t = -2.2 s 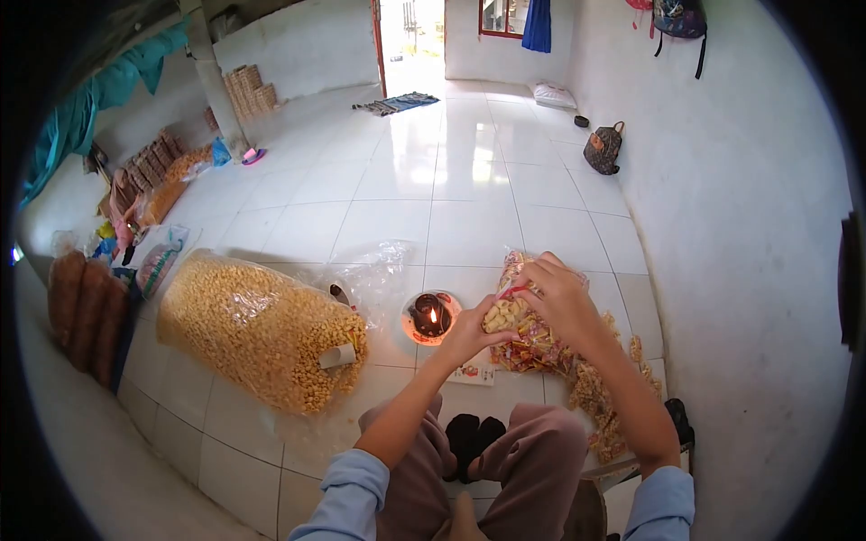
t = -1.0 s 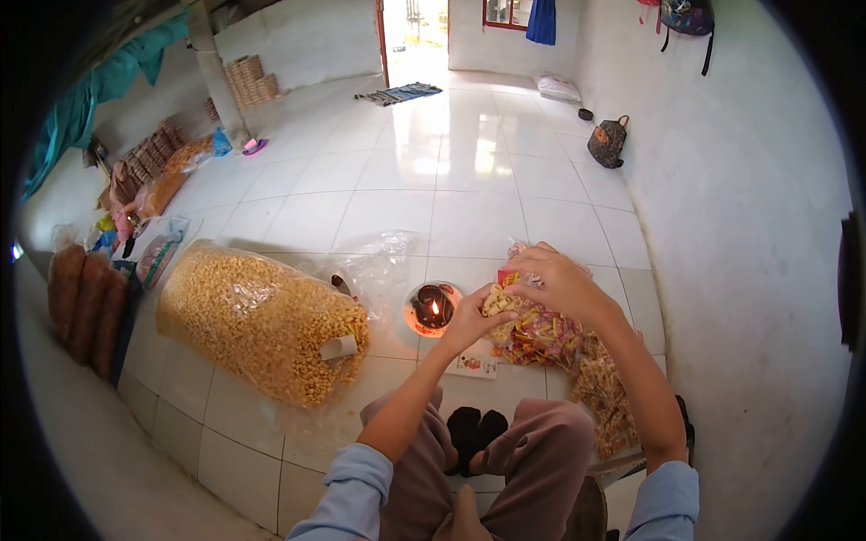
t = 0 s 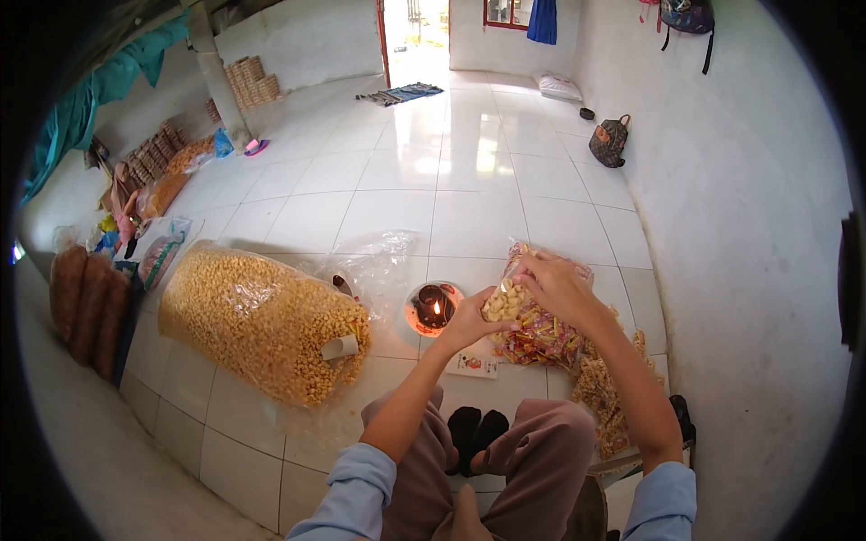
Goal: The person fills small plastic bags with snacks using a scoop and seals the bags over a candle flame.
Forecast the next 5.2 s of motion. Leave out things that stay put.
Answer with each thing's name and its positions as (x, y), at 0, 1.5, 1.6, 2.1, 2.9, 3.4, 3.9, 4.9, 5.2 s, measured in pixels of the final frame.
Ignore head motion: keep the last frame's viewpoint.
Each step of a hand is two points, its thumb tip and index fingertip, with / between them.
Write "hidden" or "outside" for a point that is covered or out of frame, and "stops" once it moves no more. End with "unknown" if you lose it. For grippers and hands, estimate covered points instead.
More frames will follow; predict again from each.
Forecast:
small clear bag of snacks: (505, 302) (511, 293) (511, 294) (507, 277) (501, 296) (497, 304) (464, 322) (349, 358) (358, 372)
left hand: (517, 324)/(511, 295) (519, 318)/(517, 291) (520, 318)/(516, 290) (509, 294)/(508, 277) (486, 268)/(490, 268) (488, 272)/(491, 273) (460, 277)/(466, 278) (329, 341)/(334, 344) (336, 361)/(342, 365)
right hand: (522, 278)/(527, 274) (526, 264)/(530, 261) (525, 266)/(529, 262) (520, 262)/(524, 243) (506, 267)/(507, 263) (506, 279)/(504, 277) (476, 279)/(482, 280) (337, 335)/(338, 337) (346, 356)/(353, 358)

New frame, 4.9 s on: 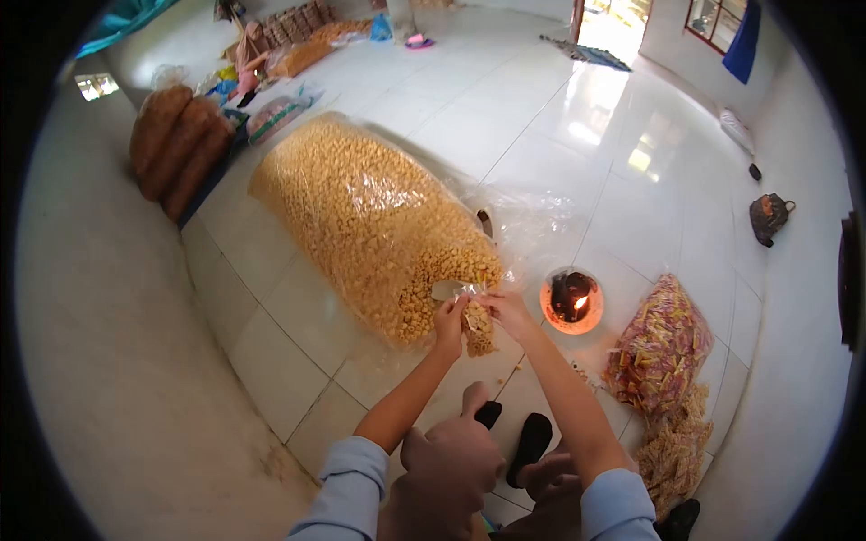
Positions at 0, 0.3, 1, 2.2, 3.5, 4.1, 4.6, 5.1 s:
small clear bag of snacks: (478, 325) (469, 333) (466, 329) (563, 294) (607, 308) (616, 323) stops
left hand: (463, 293)/(468, 299) (450, 310)/(454, 317) (448, 304)/(448, 312) (555, 261)/(557, 260) (604, 277)/(592, 285) (620, 281)/(622, 282) stops
right hand: (479, 293)/(477, 295) (465, 310)/(471, 315) (457, 309)/(458, 313) (573, 261)/(574, 261) (605, 306)/(622, 289) (648, 295)/(644, 290) (655, 295)/(655, 294) (661, 295)/(656, 291)

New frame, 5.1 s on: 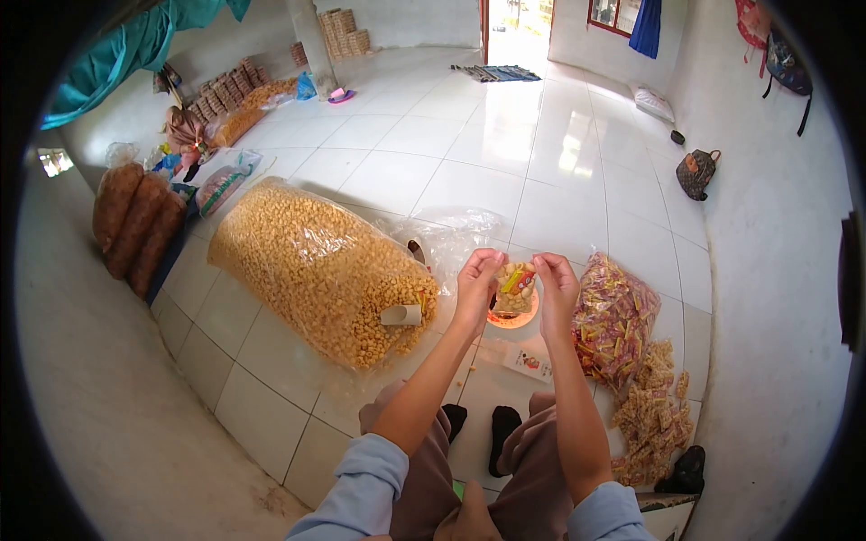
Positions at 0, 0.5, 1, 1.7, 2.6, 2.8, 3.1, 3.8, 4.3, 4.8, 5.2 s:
small clear bag of snacks: (513, 289) (514, 286) (510, 286) (509, 296) (499, 319) (513, 316) (520, 334) (517, 338) (518, 329) stops
red and yellow sachet: (516, 279) (517, 278) (513, 278) (512, 289) (497, 306) (510, 305) (515, 325) (511, 332) (511, 322) (511, 318) (515, 316)
left hand: (498, 254)/(499, 256) (500, 255)/(495, 247) (497, 256)/(494, 249) (489, 269)/(490, 261) (490, 283)/(488, 280) (503, 284)/(504, 282) (505, 309)/(506, 307) (499, 322)/(499, 325) (494, 316)/(494, 317) (494, 314)/(487, 313) (498, 311)/(488, 310)
right hand: (539, 258)/(536, 257) (541, 259)/(544, 255) (539, 261)/(535, 255) (533, 270)/(531, 264) (519, 284)/(515, 285) (530, 283)/(525, 283) (526, 306)/(525, 307) (518, 316)/(515, 320) (515, 306)/(513, 309) (517, 306)/(515, 309) (521, 302)/(519, 304)

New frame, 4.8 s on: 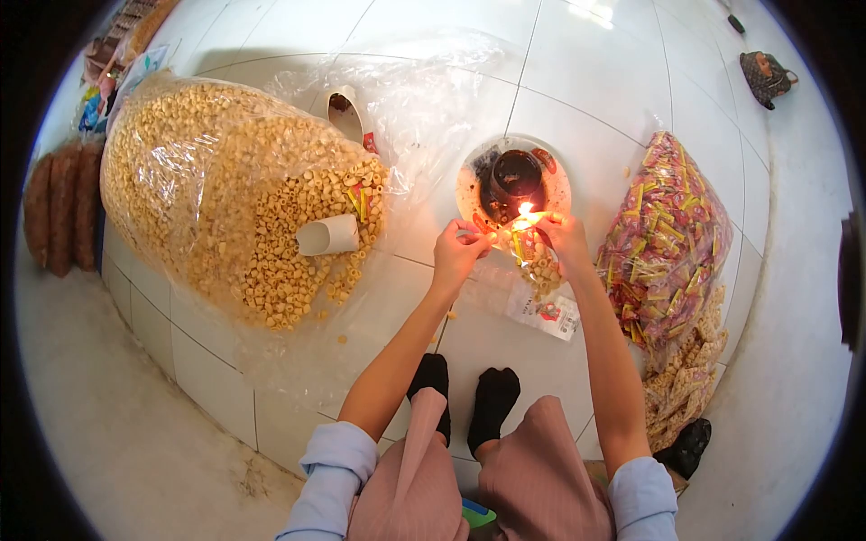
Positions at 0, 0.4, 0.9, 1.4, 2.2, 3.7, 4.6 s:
small clear bag of snacks: (536, 260) (540, 256) (551, 264) (528, 286) (511, 296) (521, 267) (528, 257)
red and yellow sachet: (524, 245) (531, 241) (544, 247) (534, 261) (513, 291) (520, 251) (527, 241)
left hand: (491, 236)/(477, 232) (498, 228)/(481, 226) (513, 234)/(492, 233) (508, 284)/(487, 291) (488, 264)/(456, 264) (499, 231)/(498, 234) (505, 220)/(507, 221)
right hand: (535, 218)/(531, 223) (544, 213)/(539, 214) (564, 228)/(560, 223) (568, 265)/(574, 256) (546, 258)/(541, 248) (549, 236)/(543, 233) (555, 223)/(551, 223)

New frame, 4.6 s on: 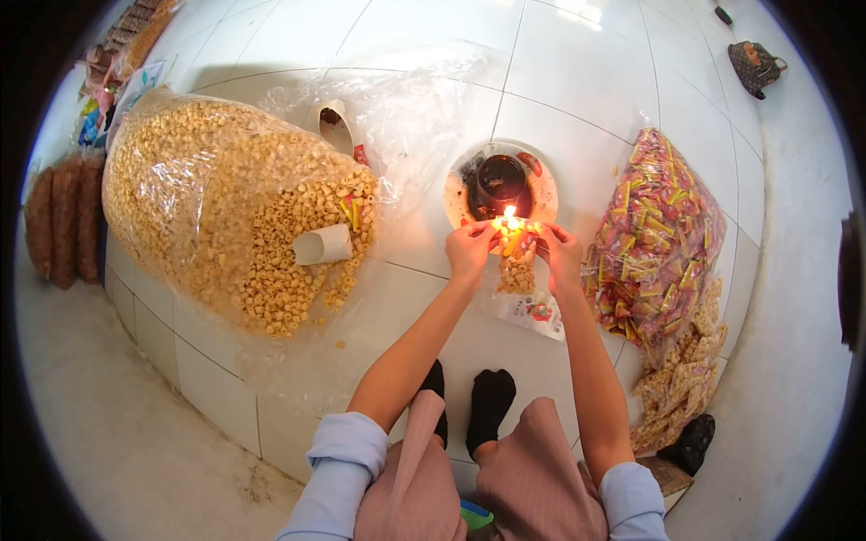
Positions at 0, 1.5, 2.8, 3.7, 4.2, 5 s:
small clear bag of snacks: (516, 258) (539, 467) outside (710, 402) (703, 398) hidden
red and yellow sachet: (514, 243) (538, 463) outside hidden hidden hidden
left hand: (492, 224)/(494, 224) (533, 438)/(524, 431) outside/(625, 533) (704, 419)/(702, 400) (707, 399)/(709, 394) (440, 385)/(432, 382)
right hand: (541, 225)/(537, 224) (591, 444)/(599, 430) outside/(699, 530) (698, 416)/(695, 411) (696, 408)/(699, 401) (576, 393)/(570, 391)

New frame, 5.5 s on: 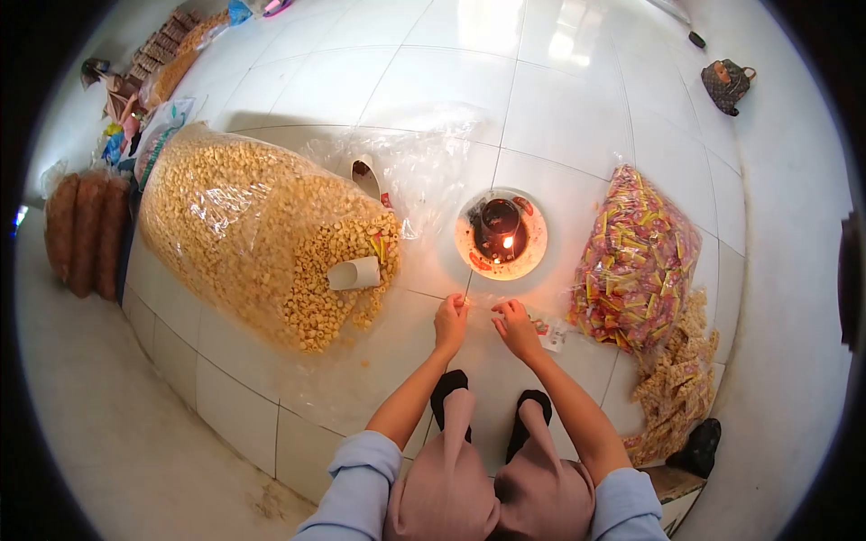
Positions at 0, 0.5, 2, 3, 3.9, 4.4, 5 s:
small empty clear plastic bag: (482, 310) (478, 309) (533, 381) (503, 396) (496, 405) (455, 419) (360, 279)
left hand: (464, 302)/(457, 294) (453, 298)/(452, 286) (525, 385)/(507, 372) (444, 396)/(440, 392) (480, 402)/(487, 380) (454, 423)/(463, 419) (300, 312)/(282, 298)
right hand: (494, 319)/(496, 310) (493, 317)/(496, 310) (572, 385)/(568, 376) (591, 398)/(575, 355) (508, 425)/(502, 388) (452, 422)/(445, 398) (369, 271)/(368, 262)

